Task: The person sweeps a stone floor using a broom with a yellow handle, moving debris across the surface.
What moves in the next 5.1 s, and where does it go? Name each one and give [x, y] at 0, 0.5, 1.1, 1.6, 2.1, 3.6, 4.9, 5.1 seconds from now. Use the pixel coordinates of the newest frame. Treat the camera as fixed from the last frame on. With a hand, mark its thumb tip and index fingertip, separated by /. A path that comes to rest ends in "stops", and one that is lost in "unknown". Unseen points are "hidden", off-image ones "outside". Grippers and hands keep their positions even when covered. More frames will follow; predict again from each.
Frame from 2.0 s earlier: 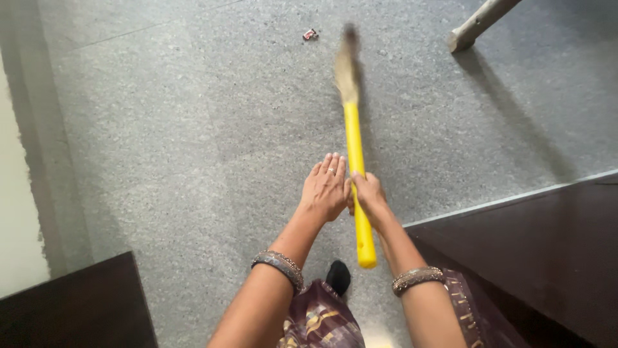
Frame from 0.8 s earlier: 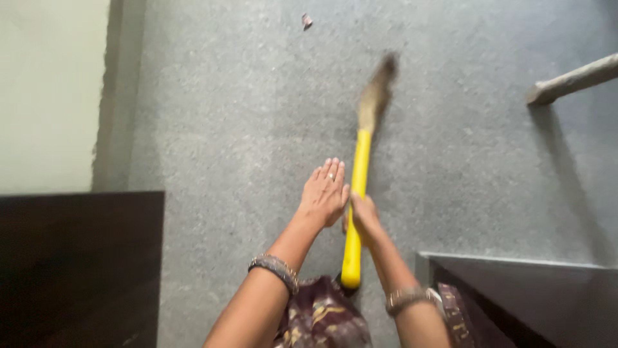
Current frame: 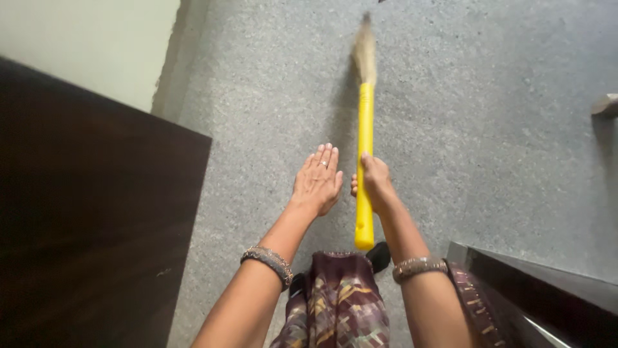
grass broom with yellow handle: [366, 130] [343, 146] [371, 161] [370, 157] [364, 144] [319, 77] [338, 51] [348, 36]
left hand: [340, 172]/[333, 148] [319, 188]/[312, 163] [356, 196]/[349, 171] [369, 169]/[360, 146] [374, 146]/[362, 124] [319, 95]/[310, 77] [322, 66]/[314, 48] [331, 62]/[323, 44]
right hand: [367, 155]/[361, 165] [341, 171]/[335, 183] [390, 192]/[401, 188] [391, 184]/[401, 181] [386, 167]/[394, 161] [342, 99]/[350, 95] [347, 72]/[358, 76] [350, 58]/[364, 62]

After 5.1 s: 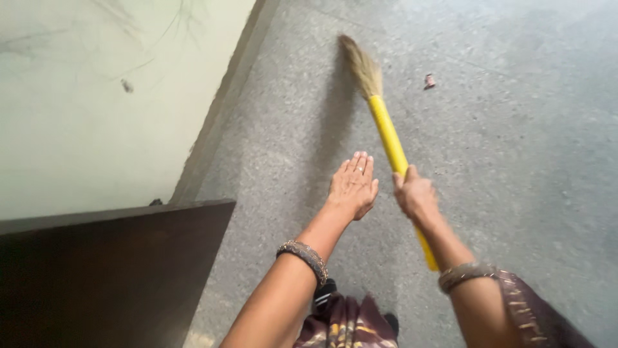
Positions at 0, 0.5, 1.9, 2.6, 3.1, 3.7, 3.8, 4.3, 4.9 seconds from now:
grass broom with yellow handle: [395, 151] [438, 154] [483, 129] [430, 114] [414, 89] [355, 76] [335, 82] [377, 61] [448, 88]
left hand: [377, 181]/[370, 157] [412, 181]/[406, 155] [468, 152]/[461, 129] [428, 131]/[422, 109] [378, 114]/[373, 94] [347, 103]/[341, 85] [341, 103]/[334, 85] [352, 92]/[347, 73] [410, 106]/[408, 85]
right hand: [396, 175]/[408, 177] [443, 180]/[453, 181] [484, 164]/[495, 158] [437, 146]/[448, 140] [410, 117]/[422, 118] [354, 103]/[362, 111] [337, 103]/[345, 106] [372, 80]/[374, 94] [444, 108]/[451, 117]

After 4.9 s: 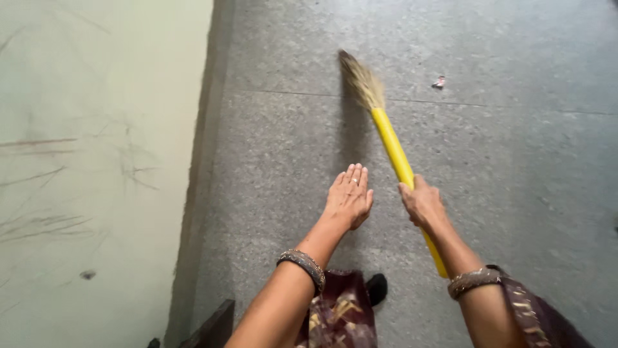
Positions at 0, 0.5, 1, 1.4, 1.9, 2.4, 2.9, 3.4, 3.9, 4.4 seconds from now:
grass broom with yellow handle: [400, 162] [447, 187] [470, 213] [470, 163] [408, 168] [363, 170] [368, 170] [415, 149] [435, 126] [443, 133]
small red and white wrapper: [439, 83] [439, 83] [439, 83] [439, 84] [438, 85] [411, 28] stops
left hand: [370, 192]/[362, 169] [407, 194]/[399, 170] [442, 192]/[435, 168] [452, 188]/[446, 164] [404, 178]/[403, 155] [363, 157]/[365, 135] [361, 143]/[362, 120] [383, 132]/[384, 109] [400, 133]/[401, 111] [439, 149]/[437, 128]
right hand: [401, 186]/[411, 187] [453, 209]/[462, 208] [483, 237]/[490, 228] [467, 201]/[463, 205] [400, 184]/[387, 191] [347, 185]/[336, 192] [354, 179]/[343, 186] [401, 166]/[392, 172] [427, 147]/[413, 155] [436, 149]/[422, 157]

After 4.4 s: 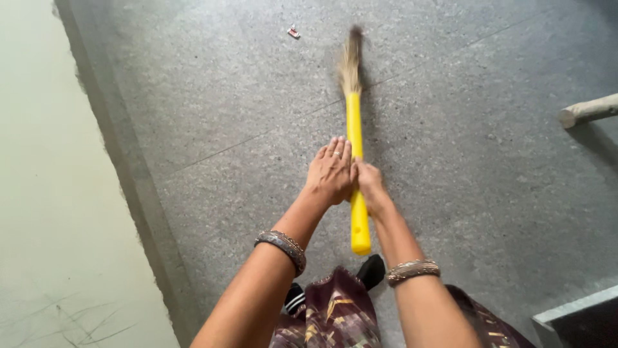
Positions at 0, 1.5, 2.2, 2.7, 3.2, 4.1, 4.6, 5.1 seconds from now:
grass broom with yellow handle: [355, 138] [463, 131] [481, 126] [467, 92] [480, 94] [513, 68] [478, 39] [484, 34]
left hand: [354, 164]/[345, 141] [438, 139]/[428, 116] [454, 124]/[446, 100] [460, 105]/[456, 82] [474, 112]/[472, 93] [484, 76]/[482, 55] [471, 52]/[465, 33] [481, 38]/[472, 21]
right hand: [356, 157]/[349, 168] [454, 154]/[441, 162] [473, 142]/[461, 151] [461, 115]/[448, 126] [472, 116]/[455, 125] [506, 92]/[496, 102] [481, 61]/[472, 74] [478, 61]/[472, 71]

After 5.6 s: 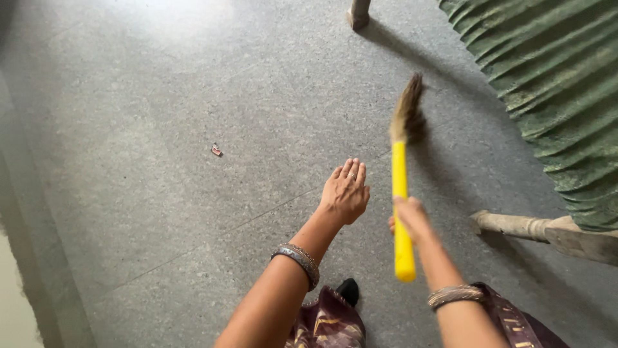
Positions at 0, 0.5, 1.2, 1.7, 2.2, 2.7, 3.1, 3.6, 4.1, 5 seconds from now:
grass broom with yellow handle: [400, 176] [383, 154] [362, 139] [318, 126] [332, 123] [398, 164] [397, 157] [344, 156] [327, 136] [287, 82]
left hand: [366, 186]/[360, 164] [363, 172]/[354, 149] [327, 156]/[320, 137] [317, 145]/[311, 126] [327, 140]/[322, 123] [352, 153]/[349, 131] [384, 181]/[385, 157] [353, 173]/[349, 152] [307, 146]/[300, 127] [282, 120]/[268, 107]
right hand: [395, 193]/[396, 203] [386, 172]/[385, 180] [365, 157]/[366, 166] [325, 146]/[326, 159] [336, 142]/[337, 153] [385, 175]/[377, 185] [394, 178]/[384, 188] [349, 176]/[340, 188] [325, 160]/[329, 169] [299, 99]/[301, 109]

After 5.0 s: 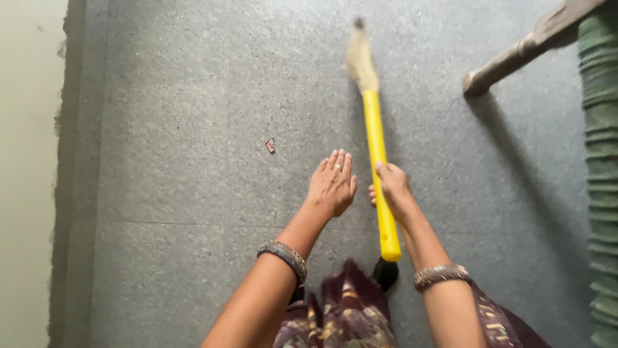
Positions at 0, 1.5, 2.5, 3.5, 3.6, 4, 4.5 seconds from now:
grass broom with yellow handle: [377, 138] [343, 183] [390, 211] [392, 145] [376, 155] [385, 213] [382, 203]
left hand: [355, 179]/[346, 155] [350, 211]/[331, 190] [407, 205]/[384, 189] [394, 201]/[371, 187] [394, 200]/[370, 187] [403, 215]/[377, 200] [395, 202]/[369, 190]
right hand: [380, 163]/[376, 170] [363, 207]/[367, 209] [414, 221]/[419, 222] [408, 161]/[413, 164] [400, 173]/[404, 173] [412, 222]/[419, 218] [401, 209]/[405, 207]

